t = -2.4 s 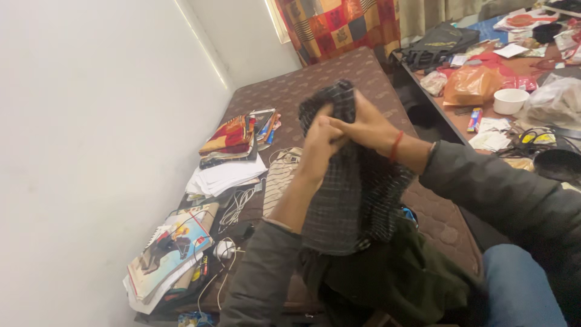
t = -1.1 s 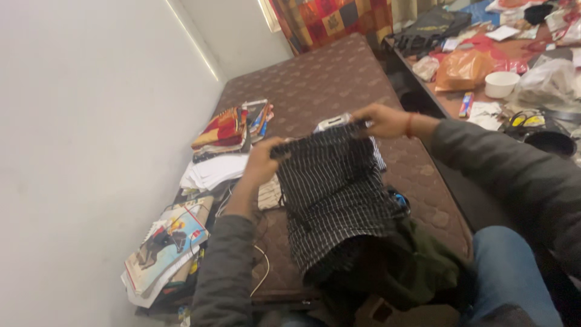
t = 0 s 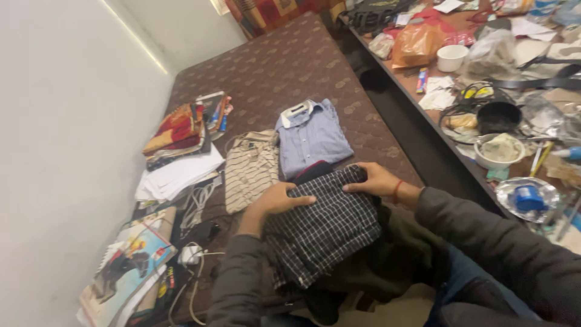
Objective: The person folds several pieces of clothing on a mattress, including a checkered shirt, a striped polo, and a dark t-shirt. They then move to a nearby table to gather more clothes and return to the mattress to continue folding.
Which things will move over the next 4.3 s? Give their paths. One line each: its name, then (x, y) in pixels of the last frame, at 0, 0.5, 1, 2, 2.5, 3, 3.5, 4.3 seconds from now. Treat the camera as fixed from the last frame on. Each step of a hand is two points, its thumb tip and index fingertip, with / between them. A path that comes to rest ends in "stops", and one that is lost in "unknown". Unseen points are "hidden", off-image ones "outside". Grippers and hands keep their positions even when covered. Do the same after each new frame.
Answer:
dark checkered garment: (325, 223) (380, 166) (368, 126) stops
black and cream checked cloth: hidden (336, 216) (336, 216) (336, 216) (316, 200) (249, 134) (341, 241) (331, 182)
left hand: (312, 203)/(294, 189) (354, 168)/(358, 143) (352, 130)/(339, 123) (314, 231)/(298, 205) (301, 203)/(297, 199) (203, 148)/(211, 125) (301, 199)/(309, 198) (279, 178)/(256, 162)
right hand: (345, 189)/(344, 172) (386, 118)/(378, 114) (359, 127)/(356, 109) (348, 210)/(342, 192) (339, 200)/(327, 185) (305, 192)/(302, 186) (319, 200)/(310, 189) (343, 106)/(337, 98)

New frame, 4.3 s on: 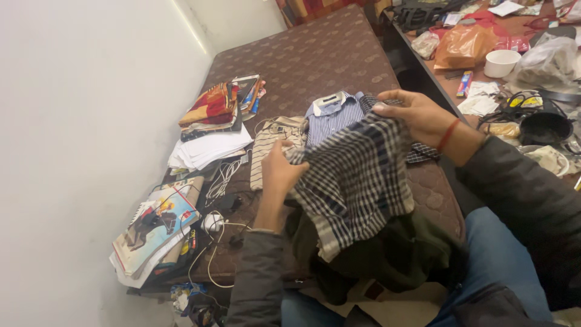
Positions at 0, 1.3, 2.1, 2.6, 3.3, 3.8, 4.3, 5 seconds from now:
black and cream checked cloth: (354, 177) (326, 95) (356, 200) (325, 147) (335, 187) (314, 72) (336, 156) (333, 87)
left hand: (307, 164)/(288, 146) (255, 90)/(251, 79) (301, 241)/(298, 219) (270, 179)/(259, 162) (285, 231)/(288, 216) (243, 132)/(244, 124) (258, 175)/(257, 170) (258, 165)/(263, 157)
right hand: (381, 107)/(376, 98) (406, 29)/(405, 15) (419, 197)/(409, 179) (372, 140)/(371, 107) (396, 187)/(385, 180) (414, 58)/(408, 49) (408, 117)/(402, 120) (405, 108)/(390, 90)

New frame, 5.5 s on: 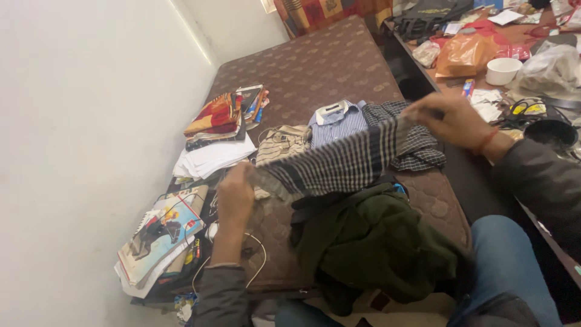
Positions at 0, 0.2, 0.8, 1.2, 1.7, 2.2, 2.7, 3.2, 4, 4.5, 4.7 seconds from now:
black and cream checked cloth: (331, 163) (318, 158) (343, 177) (346, 170) (347, 166) (336, 174) (338, 207) (344, 231) (368, 199) (366, 80) (361, 73)
left hand: (248, 174)/(252, 169) (231, 139)/(238, 132) (310, 134)/(321, 128) (304, 159)/(311, 144) (302, 153)/(297, 150) (304, 143)/(291, 141) (308, 165)/(310, 154) (326, 239)/(317, 222) (354, 181)/(346, 171) (348, 87)/(334, 75) (341, 111)/(331, 96)
right hand: (415, 120)/(408, 112) (399, 89)/(394, 79) (330, 136)/(322, 130) (340, 119)/(331, 116) (358, 104)/(351, 103) (357, 120)/(349, 121) (359, 146)/(351, 145) (380, 234)/(371, 227) (393, 198)/(375, 187) (382, 80)/(378, 77) (377, 79)/(381, 77)

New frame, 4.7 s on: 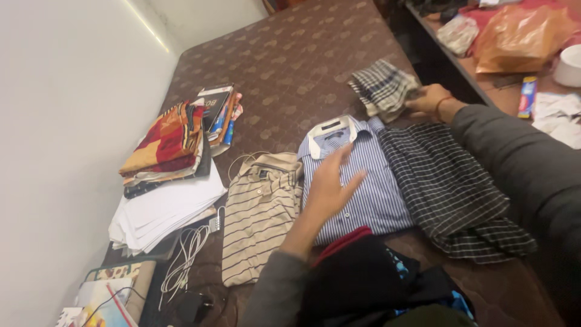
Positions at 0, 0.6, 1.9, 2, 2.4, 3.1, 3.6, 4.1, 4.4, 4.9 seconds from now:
black and cream checked cloth: (384, 89) (411, 127) stops
dark olive green garment: (431, 318) (431, 318) outside outside outside outside outside outside outside outside
left hand: (364, 174)/(346, 146) outside outside outside outside outside outside outside outside outside
right hand: (407, 97)/(411, 92) outside/(459, 326) outside outside outside outside outside outside outside outside

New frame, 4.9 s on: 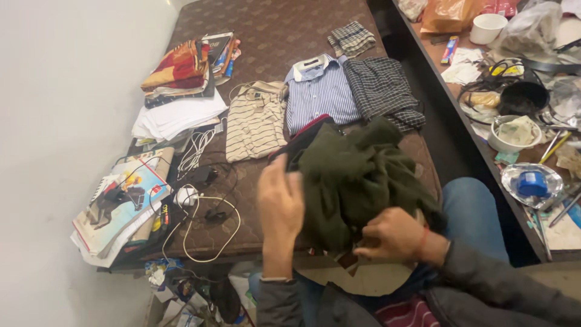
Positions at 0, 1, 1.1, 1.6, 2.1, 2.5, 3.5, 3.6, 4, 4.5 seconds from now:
orange and brown striped polo: (354, 254) (430, 159) (443, 159) (390, 163) (303, 133) (366, 120) (448, 148) (443, 144) (402, 155) (468, 204)
black beanie with red lining: (304, 138) (304, 138) (304, 138) (304, 138) (304, 138) (304, 138) (304, 138) (309, 133) (296, 129) (312, 66)
left hand: (305, 178)/(280, 154) (327, 173)/(298, 143) (331, 175)/(309, 132) (364, 150)/(358, 129) (194, 130)/(190, 108) (348, 94)/(343, 66) (299, 162)/(267, 155) (292, 167)/(266, 152) (268, 139)/(252, 137) (246, 118)/(256, 105)
right hand: (365, 255)/(376, 241) (518, 79)/(516, 71) (535, 60)/(531, 48) (382, 121)/(380, 102) (390, 172)/(385, 144) (390, 178)/(380, 107) (375, 159)/(369, 112) (374, 166)/(367, 121) (364, 171)/(348, 141) (346, 152)/(328, 123)

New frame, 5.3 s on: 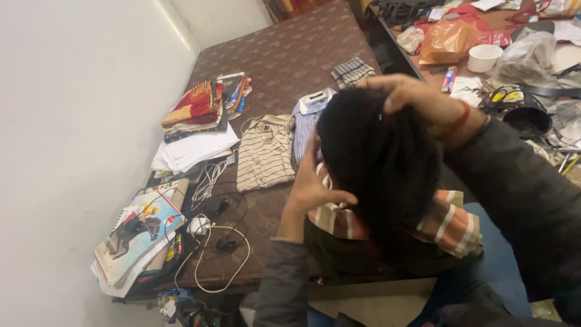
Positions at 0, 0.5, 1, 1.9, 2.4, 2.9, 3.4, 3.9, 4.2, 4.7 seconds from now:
orange and brown striped polo: (436, 223) (436, 223) (436, 223) (436, 223) (436, 223) (351, 199) (333, 230) (350, 216) (352, 217) (348, 227)
black beanie with red lining: (379, 159) (386, 204) (396, 191) (301, 82) stops
left hand: (355, 201)/(318, 127) (363, 200)/(355, 163) (343, 197)/(340, 161) (276, 91)/(270, 90) (305, 142)/(301, 136) (359, 228)/(332, 193) (307, 200)/(295, 188) (316, 218)/(302, 211) (335, 223)/(310, 207) (357, 213)/(335, 183)
right hand: (388, 109)/(352, 100) (421, 180)/(359, 164) (421, 153)/(399, 137) (424, 131)/(406, 142) (381, 176)/(372, 154) (403, 231)/(399, 176) (389, 225)/(386, 173) (414, 201)/(412, 161) (408, 218)/(411, 170) (387, 225)/(391, 153)

